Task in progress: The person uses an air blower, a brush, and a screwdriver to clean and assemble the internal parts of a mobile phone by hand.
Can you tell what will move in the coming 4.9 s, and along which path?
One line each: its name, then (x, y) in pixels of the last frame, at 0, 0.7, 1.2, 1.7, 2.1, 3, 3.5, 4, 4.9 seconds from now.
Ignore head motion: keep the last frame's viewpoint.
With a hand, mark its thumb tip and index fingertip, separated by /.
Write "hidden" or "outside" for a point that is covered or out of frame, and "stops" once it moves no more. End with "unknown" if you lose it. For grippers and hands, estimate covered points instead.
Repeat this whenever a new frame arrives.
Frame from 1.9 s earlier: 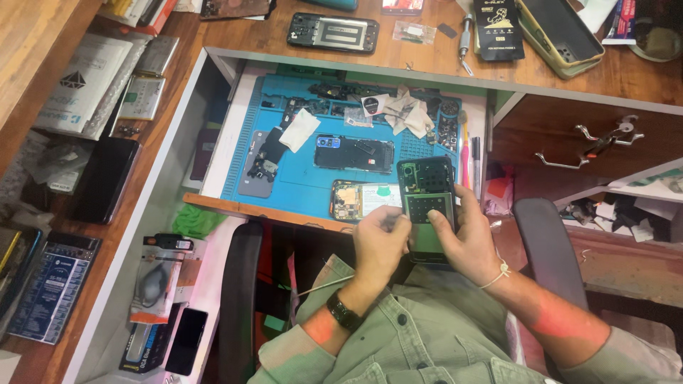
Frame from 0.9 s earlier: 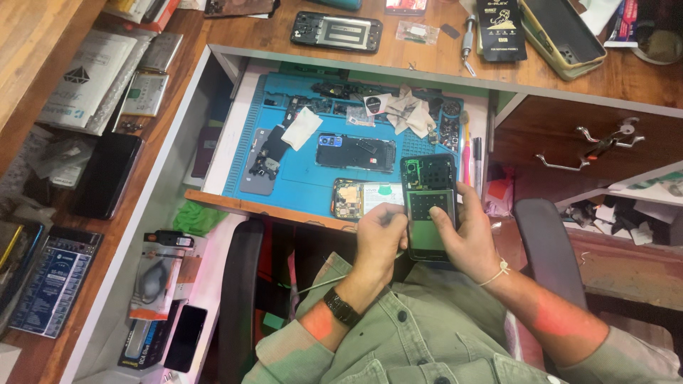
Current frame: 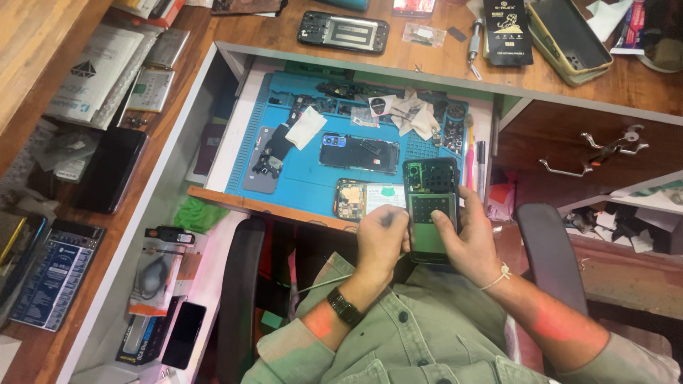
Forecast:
opened phone chassis with exposed internals: (432, 210) (435, 210) (445, 206) (452, 205) (450, 205) (438, 206) stops
left hand: (405, 213)/(409, 218) (407, 213)/(413, 216) (412, 217)/(419, 213) (436, 271)/(435, 259) (419, 251)/(424, 242) (410, 218)/(419, 229) stops
right hand: (437, 215)/(449, 188) (439, 215)/(451, 187) (453, 208)/(459, 182) (462, 204)/(457, 184) (459, 204)/(458, 181) (443, 214)/(456, 184) (437, 214)/(454, 185) stops

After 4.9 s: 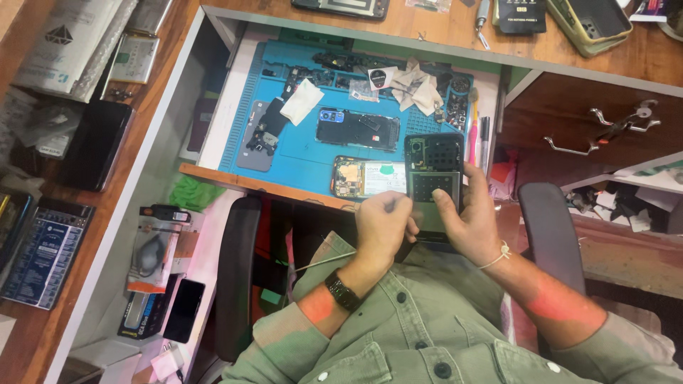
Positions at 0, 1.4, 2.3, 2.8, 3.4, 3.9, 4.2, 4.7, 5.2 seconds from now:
right hand: (438, 194)/(452, 165) (433, 193)/(447, 164) (433, 193)/(447, 163) (433, 193)/(446, 163) (433, 192)/(445, 163) (433, 193)/(442, 165) (431, 197)/(439, 169) (436, 192)/(444, 163) (436, 190)/(444, 163)

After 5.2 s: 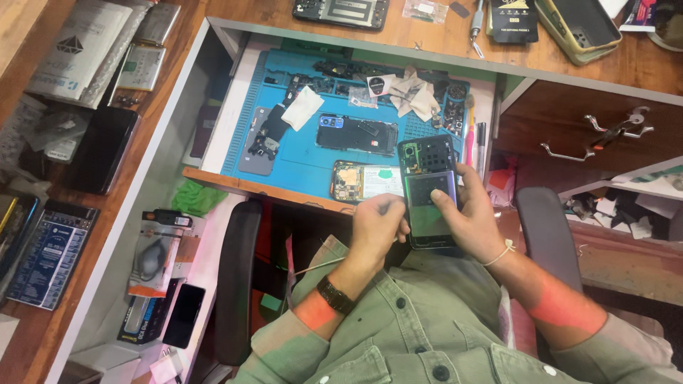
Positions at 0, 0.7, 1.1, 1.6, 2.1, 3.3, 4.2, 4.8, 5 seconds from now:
opened phone chassis with exposed internals: (430, 191) (431, 190) (429, 193) (429, 191) (433, 188) (453, 176) (435, 181) (366, 159) (366, 159)
small dark scraper blade: (459, 10) (459, 10) (459, 10) (459, 10) (459, 10) (459, 10) (459, 10) (459, 10) (450, 20)
left hand: (401, 205)/(410, 210) (408, 208)/(411, 204) (401, 203)/(411, 211) (406, 207)/(409, 206) (408, 210)/(409, 203) (417, 241)/(414, 241) (389, 192)/(416, 182) (328, 124)/(378, 124) (332, 122)/(366, 105)
right hand: (435, 194)/(443, 167) (436, 193)/(445, 165) (436, 195)/(443, 167) (434, 194)/(441, 167) (438, 192)/(448, 165) (461, 178)/(469, 154) (445, 177)/(441, 159) (454, 34)/(478, 4) (444, 52)/(467, 21)

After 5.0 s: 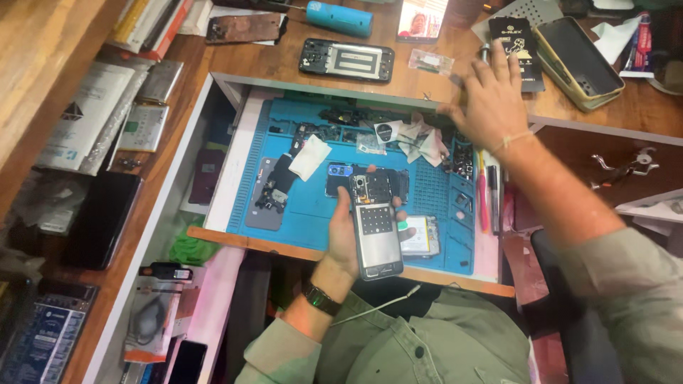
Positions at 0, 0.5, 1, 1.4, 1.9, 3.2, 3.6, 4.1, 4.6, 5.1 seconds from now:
small dark scraper blade: (457, 80) (397, 177) (359, 210) (357, 214) (356, 212) (354, 234) (355, 237) (354, 240) stops
left hand: (338, 186)/(373, 167) (339, 188)/(371, 171) (349, 189)/(375, 174) (350, 195)/(378, 180) (352, 195)/(380, 181) (348, 192)/(374, 178) stops
right hand: (447, 104)/(469, 73) (415, 182)/(409, 171) (371, 210)/(367, 202) (369, 215)/(366, 205) (368, 211)/(366, 203) (368, 234)/(365, 227) (370, 237)/(367, 228) (370, 239)/(367, 230) (370, 238)/(366, 230) (370, 244)/(367, 235)

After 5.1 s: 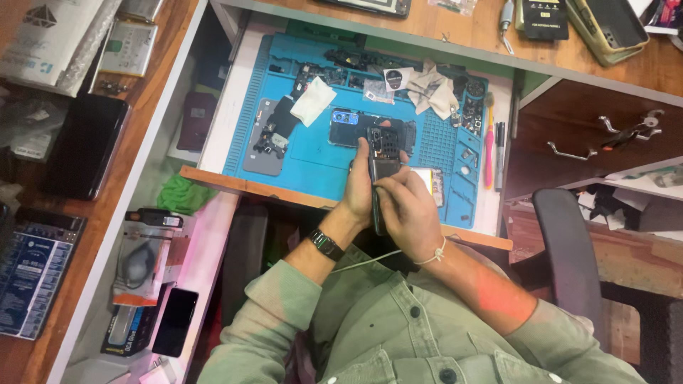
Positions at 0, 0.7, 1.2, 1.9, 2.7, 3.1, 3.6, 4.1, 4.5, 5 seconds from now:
small dark scraper blade: (376, 185) (376, 185) (377, 192) (377, 193) (378, 183) (377, 188) (379, 198) (376, 185) (376, 209) (375, 199)
right hand: (382, 193)/(381, 183) (382, 192)/(380, 182) (382, 197)/(381, 187) (382, 198)/(380, 188) (382, 193)/(380, 183) (382, 197)/(381, 187) (383, 204)/(381, 195) (383, 194)/(382, 184) (382, 215)/(379, 204) (384, 215)/(380, 205)

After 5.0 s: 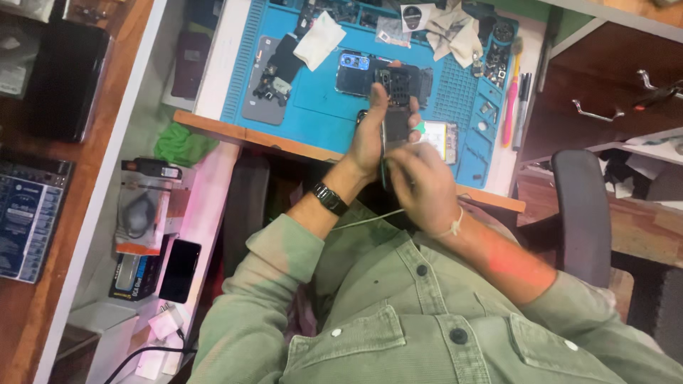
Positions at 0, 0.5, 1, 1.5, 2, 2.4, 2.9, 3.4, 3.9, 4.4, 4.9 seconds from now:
opened phone chassis with exposed internals: (395, 126) (394, 128) (394, 128) (398, 133) (400, 133) (398, 136) (401, 143) (430, 159) (432, 136) (444, 133) (437, 134)
small dark scraper blade: (386, 157) (386, 185) (385, 183) hidden hidden hidden hidden hidden hidden (401, 121) (394, 135)
left hand: (372, 85)/(397, 62) (368, 85)/(399, 64) (363, 83)/(396, 65) (370, 81)/(415, 75) (374, 78)/(425, 74) (369, 79)/(426, 74) (366, 84)/(431, 77) (364, 81)/(448, 90) (383, 91)/(430, 113) (385, 100)/(430, 107) (380, 97)/(423, 110)
right hand: (396, 174)/(392, 163) (392, 189)/(387, 178) (393, 187)/(389, 177) (412, 183)/(404, 178) (429, 223)/(427, 219) (420, 234)/(426, 240) (402, 230)/(398, 206) (490, 170)/(474, 169) (444, 127)/(430, 107) (407, 127)/(408, 116) (399, 145)/(398, 131)

